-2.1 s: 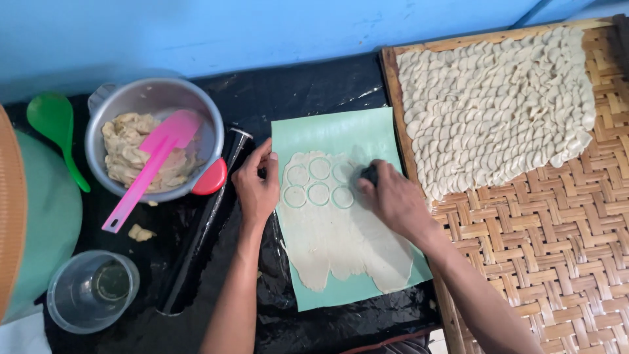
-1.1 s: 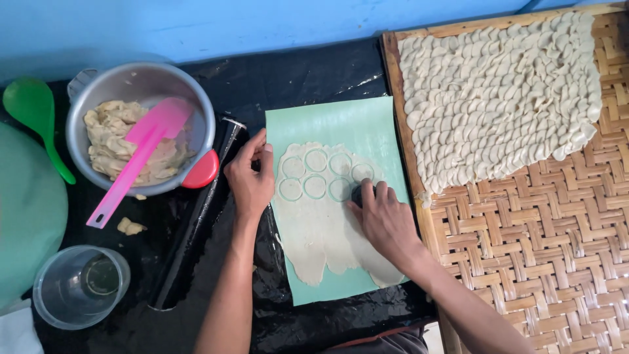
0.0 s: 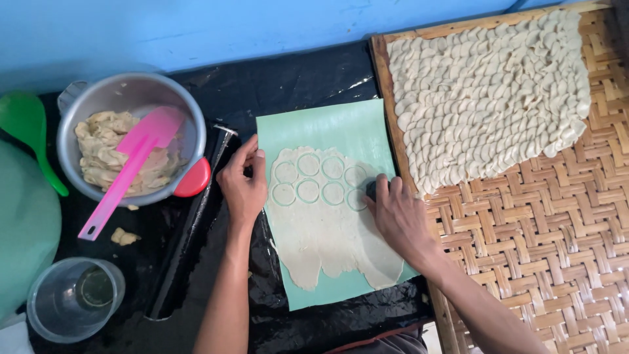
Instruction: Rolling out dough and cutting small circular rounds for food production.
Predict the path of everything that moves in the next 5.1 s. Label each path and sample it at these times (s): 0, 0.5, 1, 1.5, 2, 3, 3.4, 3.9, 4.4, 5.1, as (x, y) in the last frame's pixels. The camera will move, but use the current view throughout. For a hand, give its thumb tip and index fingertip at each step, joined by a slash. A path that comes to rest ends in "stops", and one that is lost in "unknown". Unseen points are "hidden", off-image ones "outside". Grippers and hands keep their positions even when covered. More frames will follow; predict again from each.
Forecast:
small black round cutter: (372, 190) (372, 190) (345, 276) (332, 289) (275, 194) (267, 192) (301, 189) (293, 189) (294, 187) (275, 213)
green sheet with rolled dough: (331, 202) (331, 202) (331, 202) (331, 174) stops
left hand: (260, 153)/(256, 137) (261, 152)/(257, 137) (258, 152)/(254, 137) (245, 149)/(258, 148) (246, 149)/(242, 133) (249, 152)/(246, 135) stops
right hand: (365, 201)/(383, 183) (363, 198)/(383, 183) (337, 297)/(349, 269) (325, 305)/(338, 273) (267, 209)/(281, 179) (265, 201)/(279, 179) (296, 202)/(309, 175) (287, 197)/(302, 177) (287, 199)/(303, 177) (269, 226)/(283, 201)

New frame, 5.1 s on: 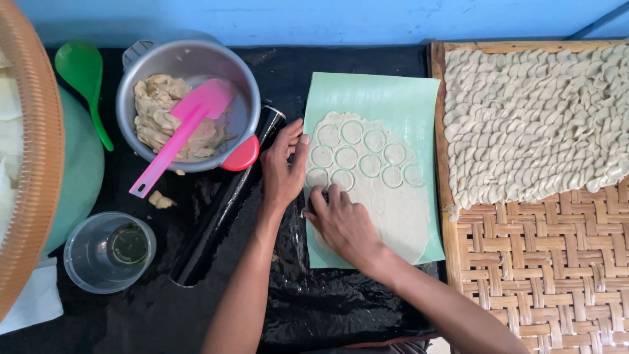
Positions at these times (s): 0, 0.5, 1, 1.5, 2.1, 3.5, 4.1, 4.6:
small black round cutter: (314, 201) (314, 200) (343, 208) (342, 204) (343, 208) (352, 199) (359, 184) (359, 185)
right hand: (307, 212)/(324, 189) (307, 211)/(324, 190) (337, 223)/(351, 196) (332, 217)/(349, 197) (334, 219)/(353, 199) (339, 211)/(357, 192) (353, 189)/(375, 178) (352, 193)/(371, 179)

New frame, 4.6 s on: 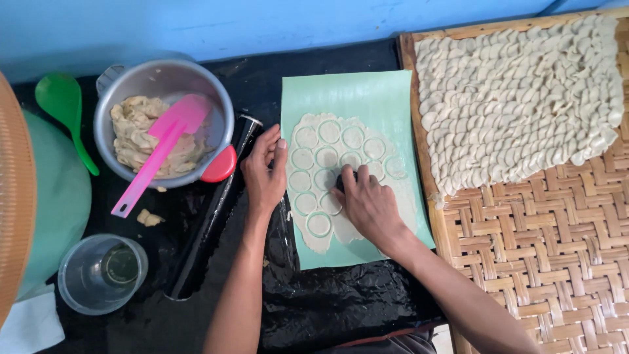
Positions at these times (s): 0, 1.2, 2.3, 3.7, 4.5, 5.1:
small black round cutter: (342, 182) (369, 191) (395, 191) (363, 258) (347, 187) (346, 187)
green sheet with rolled dough: (353, 167) (354, 169) (353, 169) (349, 153) stops
right hand: (335, 190)/(353, 175) (357, 199)/(380, 192) (386, 197)/(405, 181) (354, 270)/(369, 247) (338, 193)/(361, 182) (340, 195)/(356, 174)

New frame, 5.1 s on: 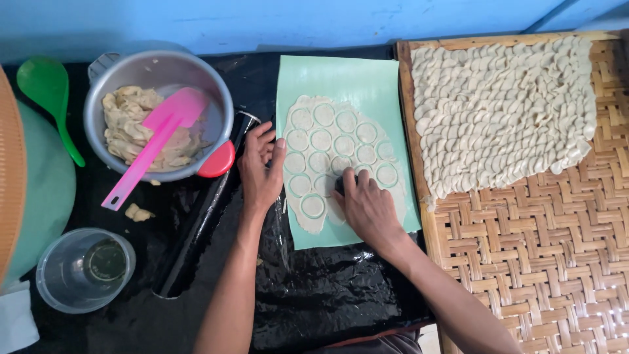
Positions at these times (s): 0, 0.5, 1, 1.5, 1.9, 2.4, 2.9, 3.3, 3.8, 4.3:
small black round cutter: (341, 185) (338, 207) (335, 205) (377, 196) (366, 206) (362, 202) (400, 195) (393, 197) (387, 197) (386, 193)
left hand: (282, 140)/(272, 124) (283, 140)/(272, 124) (284, 140)/(273, 124) (285, 142)/(274, 125) (284, 142)/(274, 126) (286, 141)/(275, 125) (284, 142)/(274, 126) (285, 142)/(275, 127) (287, 142)/(275, 126) (282, 146)/(284, 132)
right hand: (335, 193)/(351, 173) (332, 217)/(349, 196) (329, 215)/(347, 194) (368, 205)/(386, 185) (358, 217)/(372, 193) (355, 212)/(371, 195) (394, 206)/(400, 180) (386, 206)/(401, 182) (380, 206)/(397, 190) (377, 200)/(398, 186)

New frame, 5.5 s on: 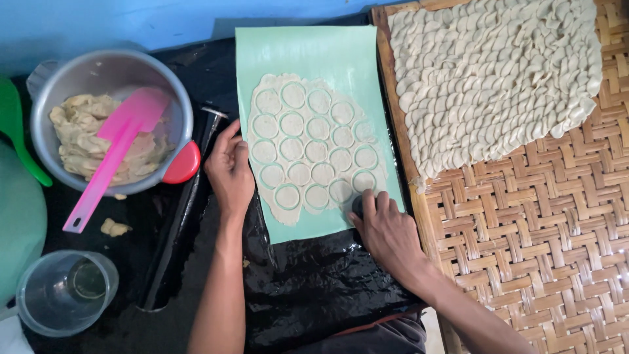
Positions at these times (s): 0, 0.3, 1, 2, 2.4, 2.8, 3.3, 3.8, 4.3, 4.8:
small black round cutter: (359, 206) (358, 204) (346, 191) (337, 192) (357, 177) (330, 175) (321, 175) (322, 173) (298, 176) (296, 175)
right hand: (352, 216)/(372, 194) (353, 215)/(372, 193) (338, 206)/(354, 179) (325, 203)/(347, 187) (342, 190)/(364, 169) (322, 196)/(336, 173) (311, 189)/(327, 171) (313, 189)/(328, 170) (288, 194)/(301, 171) (286, 192)/(299, 169)

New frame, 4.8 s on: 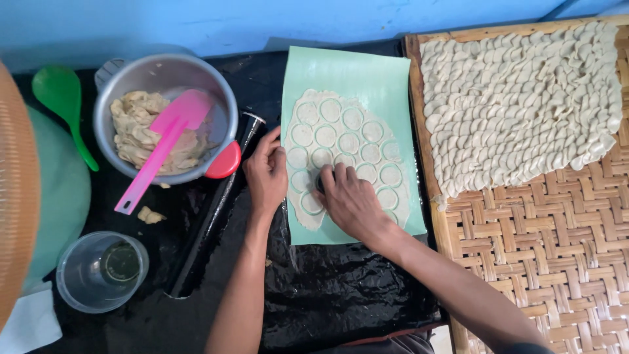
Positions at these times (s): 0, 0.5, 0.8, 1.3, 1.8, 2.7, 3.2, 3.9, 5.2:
small black round cutter: (321, 182) (272, 93) stops
green sheet with rolled dough: (350, 146) (355, 158) (353, 154) (360, 161) (354, 168) (432, 181) (460, 205) (460, 200) (461, 207)
pink spatula: (169, 141) (169, 141) (169, 141) (180, 123) (385, 135) (515, 210) (522, 233) (513, 239) (558, 225)
left hand: (280, 149)/(281, 129) (285, 149)/(287, 140) (283, 148)/(286, 141) (288, 150)/(294, 143) (291, 138)/(305, 131) (369, 150)/(385, 145) (411, 165)/(425, 163) stops
right hand: (316, 194)/(331, 173) (267, 112)/(271, 75) (259, 98)/(243, 66) (158, 203)/(163, 170) (411, 217)/(407, 185) (520, 262)/(515, 250) (534, 267)/(542, 255) (534, 272)/(534, 262) (565, 256)/(562, 249)

